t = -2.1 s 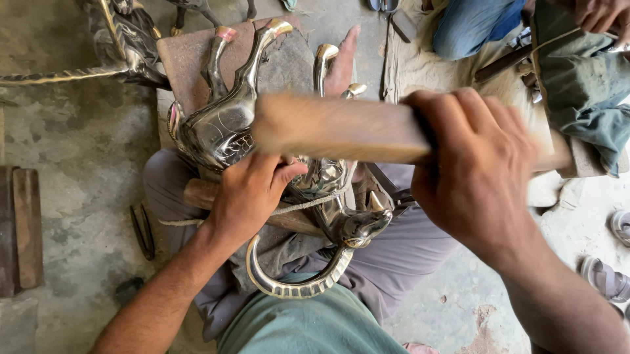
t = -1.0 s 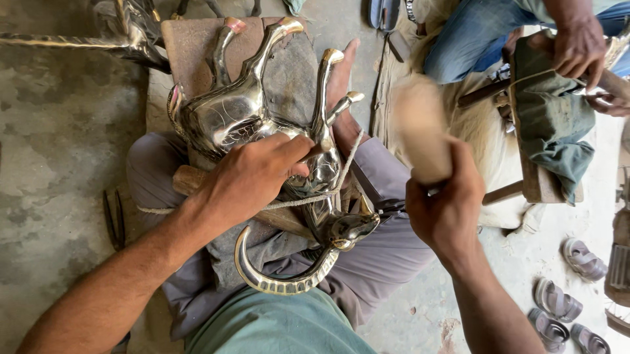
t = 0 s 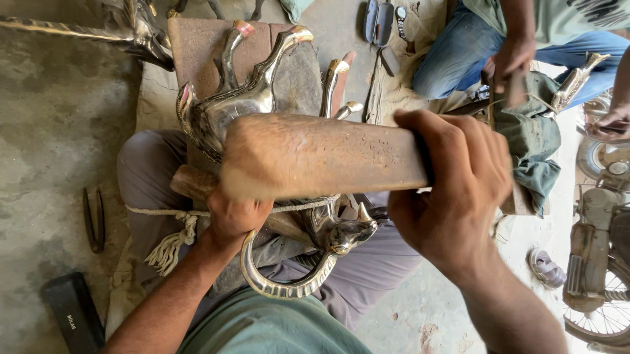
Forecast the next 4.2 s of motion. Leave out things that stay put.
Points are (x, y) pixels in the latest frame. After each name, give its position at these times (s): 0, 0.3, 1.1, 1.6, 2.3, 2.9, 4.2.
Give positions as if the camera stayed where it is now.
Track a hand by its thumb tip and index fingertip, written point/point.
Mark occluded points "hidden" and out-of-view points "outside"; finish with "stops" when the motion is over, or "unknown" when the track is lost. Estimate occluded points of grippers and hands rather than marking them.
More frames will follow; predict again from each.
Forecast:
wooden mallet bat: (359, 157) (339, 123) (441, 149) (411, 190) (419, 256) (417, 270) (417, 198)
small chisel punch: hidden hidden (328, 157) (315, 157) (155, 212) (177, 249) (157, 187)
left hand: (281, 176)/(261, 160) (288, 173)/(275, 160) (308, 167)/(316, 152) (306, 165)/(311, 150) (190, 217)/(170, 203) (213, 228)/(195, 209) (192, 180)/(152, 148)
right hand: (408, 157)/(407, 111) (407, 123)/(393, 101) (446, 168)/(456, 145) (431, 207)/(431, 179) (402, 245)/(406, 245) (401, 264)/(411, 263) (386, 206)/(396, 203)

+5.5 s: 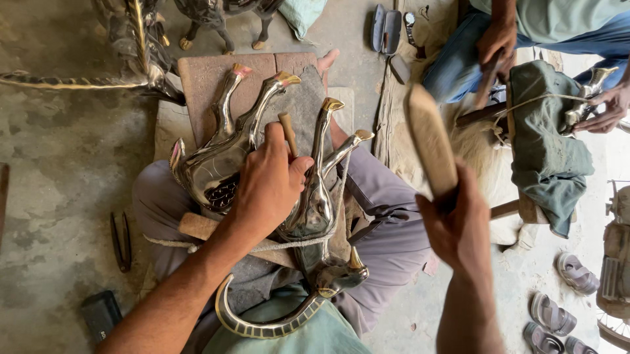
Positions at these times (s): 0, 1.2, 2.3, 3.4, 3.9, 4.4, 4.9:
wooden mallet bat: (436, 157) (416, 211) (406, 135) (408, 159) (367, 100) (412, 192) (430, 226)
small chisel punch: (290, 141) (329, 200) (302, 164) (297, 160) (295, 161) (314, 188) (304, 177)
left hand: (310, 159)/(288, 146) (318, 195)/(335, 188) (318, 182)/(300, 166) (312, 180)/(293, 162) (313, 182)/(293, 170) (323, 201)/(320, 183) (319, 208)/(318, 197)
right hand: (422, 197)/(442, 160) (438, 214)/(445, 182) (425, 146)/(405, 112) (433, 182)/(427, 147) (418, 138)/(393, 115) (431, 203)/(428, 168) (435, 235)/(445, 208)

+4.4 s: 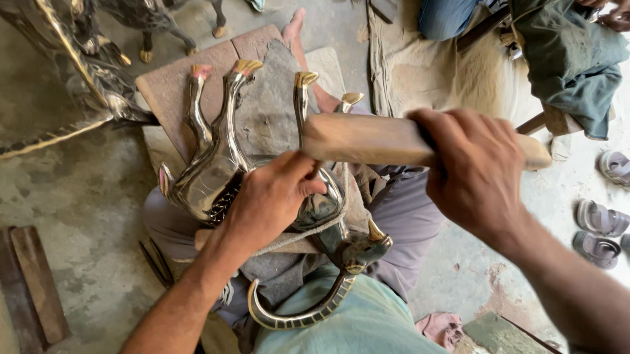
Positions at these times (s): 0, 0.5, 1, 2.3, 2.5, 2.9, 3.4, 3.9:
wooden mallet bat: (418, 143) (447, 172) (394, 100) (431, 183) (455, 151) (385, 99) (406, 81) (346, 80)
small chisel punch: (313, 169) (299, 160) (287, 152) (335, 210) (276, 174) (287, 162) (276, 169) (272, 171)
left hand: (326, 180)/(318, 162) (323, 189)/(318, 179) (310, 169)/(285, 153) (319, 206)/(336, 198) (299, 186)/(291, 176) (306, 174)/(285, 157) (299, 177)/(278, 174) (297, 178)/(277, 170)
right hand: (442, 149)/(429, 112) (455, 180)/(459, 150) (428, 117)/(409, 76) (433, 163)/(442, 146) (449, 158)/(456, 127) (427, 113)/(404, 78) (389, 78)/(367, 74) (370, 81)/(335, 56)

